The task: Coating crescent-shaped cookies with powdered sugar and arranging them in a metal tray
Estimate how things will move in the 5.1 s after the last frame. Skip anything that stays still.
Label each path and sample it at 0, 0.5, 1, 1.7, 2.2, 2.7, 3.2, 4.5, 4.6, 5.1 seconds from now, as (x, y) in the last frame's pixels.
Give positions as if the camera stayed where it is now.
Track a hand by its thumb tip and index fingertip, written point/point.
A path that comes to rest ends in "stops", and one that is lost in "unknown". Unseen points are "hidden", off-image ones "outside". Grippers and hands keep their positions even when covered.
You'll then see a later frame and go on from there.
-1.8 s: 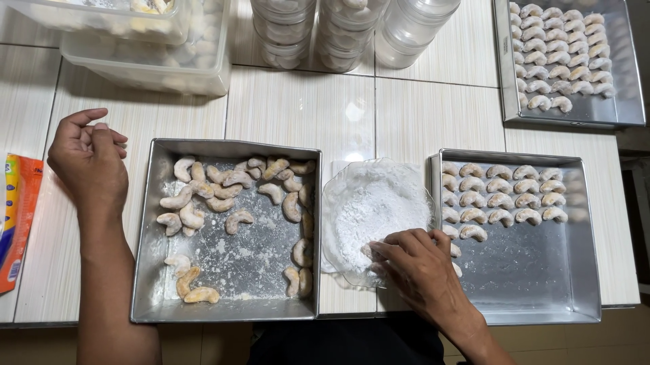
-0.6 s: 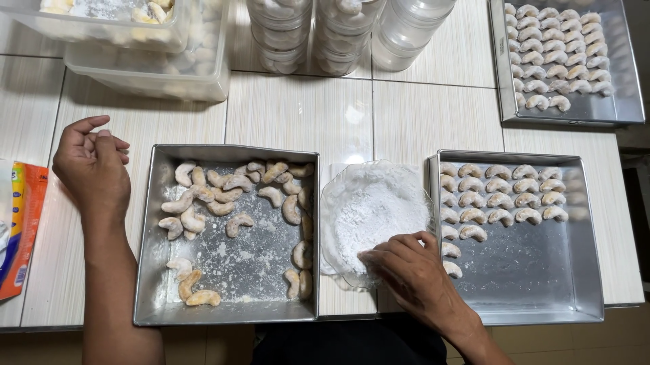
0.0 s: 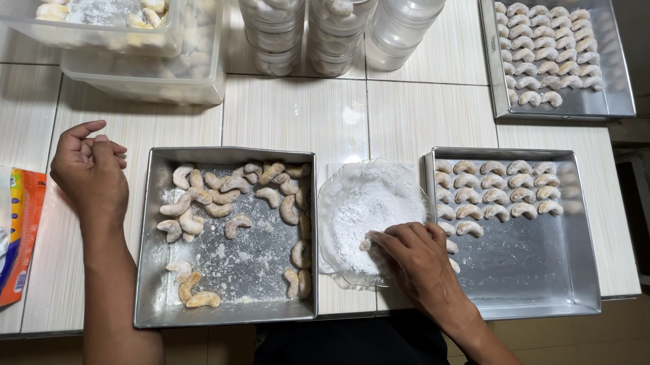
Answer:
crescent cookie: (367, 243) (373, 245) (374, 241) (397, 236) (495, 244) (481, 248) (467, 242) stops
left hand: (98, 143)/(105, 126) (98, 142)/(106, 125) (100, 143)/(107, 126) (93, 142)/(98, 126) (88, 146)/(92, 128) (87, 147)/(90, 130) (94, 147)/(100, 130) (96, 141)/(100, 124) stops
right hand: (378, 252)/(372, 237) (386, 249)/(378, 235) (383, 246)/(379, 228) (393, 237)/(390, 223) (477, 257)/(487, 238) (471, 257)/(473, 243) (475, 259)/(478, 240) (290, 210)/(276, 208) (287, 207)/(272, 203) (275, 207)/(261, 204)

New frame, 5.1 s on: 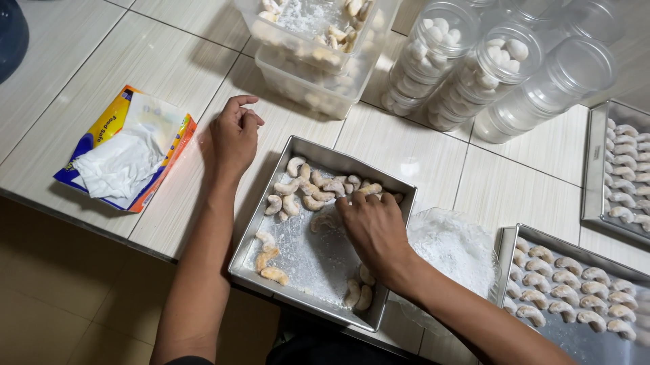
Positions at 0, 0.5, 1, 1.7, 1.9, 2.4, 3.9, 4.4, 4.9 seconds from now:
crescent cookie: hidden (428, 238) (444, 265) (415, 277) (418, 280) (419, 283) stops
right hand: (361, 221)/(351, 214) (430, 246)/(428, 230) (454, 277)/(452, 258) (428, 283)/(424, 269) (431, 288)/(427, 273) (424, 298)/(425, 278) (434, 289)/(437, 282) (448, 291)/(446, 285) (441, 301)/(435, 279)

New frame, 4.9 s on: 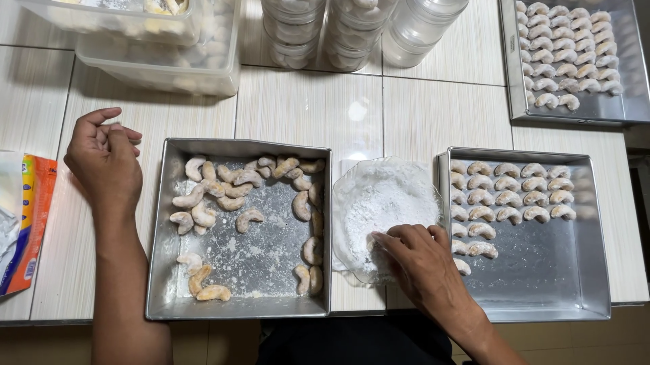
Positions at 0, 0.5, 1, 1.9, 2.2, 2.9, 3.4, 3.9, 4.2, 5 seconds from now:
crescent cookie: (372, 240) (372, 242) (377, 246) (387, 236) (382, 238) (381, 237) (386, 231) (393, 228) (463, 228) (481, 270)
left hand: (114, 133)/(121, 114) (114, 131)/(122, 115) (110, 129)/(121, 114) (108, 130)/(120, 117) (109, 130)/(121, 116) (113, 129)/(123, 116) (110, 129)/(117, 115) (103, 128)/(108, 113) (100, 131)/(108, 115) (96, 150)/(107, 151)
right hand: (387, 254)/(375, 236) (391, 255)/(376, 238) (398, 253)/(384, 243) (394, 247)/(399, 241) (389, 249)/(394, 244) (402, 243)/(386, 236) (403, 232)/(390, 220) (399, 234)/(399, 215) (462, 242)/(470, 222) (484, 280)/(482, 263)

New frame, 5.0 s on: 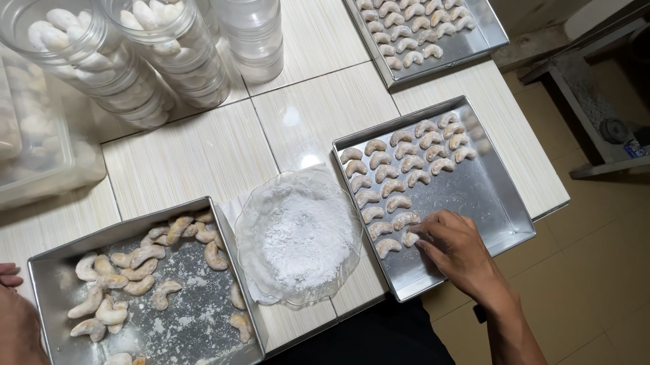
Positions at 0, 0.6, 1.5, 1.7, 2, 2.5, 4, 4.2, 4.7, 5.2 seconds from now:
crescent cookie: (118, 360) (118, 360) (118, 360) (118, 360) (122, 361) outside (326, 241) (319, 253) (303, 272) (306, 270)
left hand: (1, 280)/(14, 275) outside outside outside outside outside outside stops
right hand: (418, 245)/(410, 230) (384, 236)/(374, 226) (185, 305)/(191, 297) (161, 319)/(172, 311) (149, 360)/(137, 364) outside (343, 250)/(332, 245) (329, 261)/(324, 257) (316, 273)/(301, 271) (319, 275)/(304, 268)

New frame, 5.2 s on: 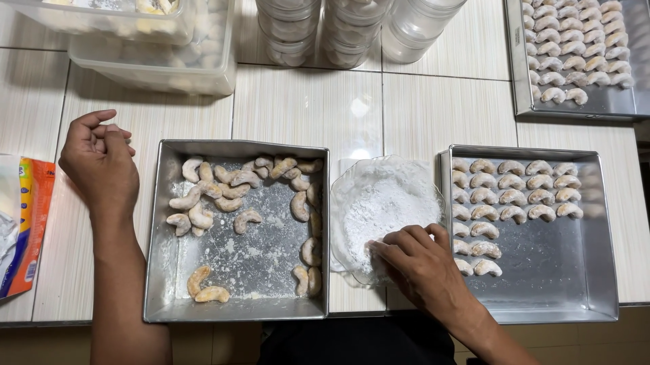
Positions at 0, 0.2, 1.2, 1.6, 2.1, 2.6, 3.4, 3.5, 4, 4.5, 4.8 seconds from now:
right hand: (383, 258)/(372, 245) (385, 254)/(376, 246) (382, 255)/(376, 247) (396, 257)/(381, 247) (401, 259)/(387, 245) (397, 255)/(385, 241) (384, 257)/(376, 244) (391, 257)/(376, 241) (394, 252)/(376, 234) (382, 251)/(383, 242) (389, 253)/(379, 241)

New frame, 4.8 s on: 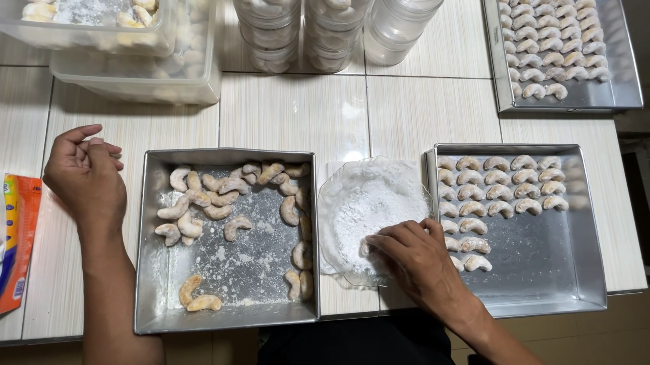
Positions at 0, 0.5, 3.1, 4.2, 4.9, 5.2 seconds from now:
crescent cookie: (366, 246) (372, 242) (505, 212) hidden hidden hidden
left hand: (92, 147)/(101, 130) (93, 148)/(94, 129) (89, 149)/(94, 143) (89, 139)/(97, 125) stops
right hand: (379, 254)/(368, 242) (379, 249)/(377, 241) (500, 224)/(499, 207) (278, 270)/(283, 280) (289, 283)/(295, 274) (276, 282)/(287, 283)

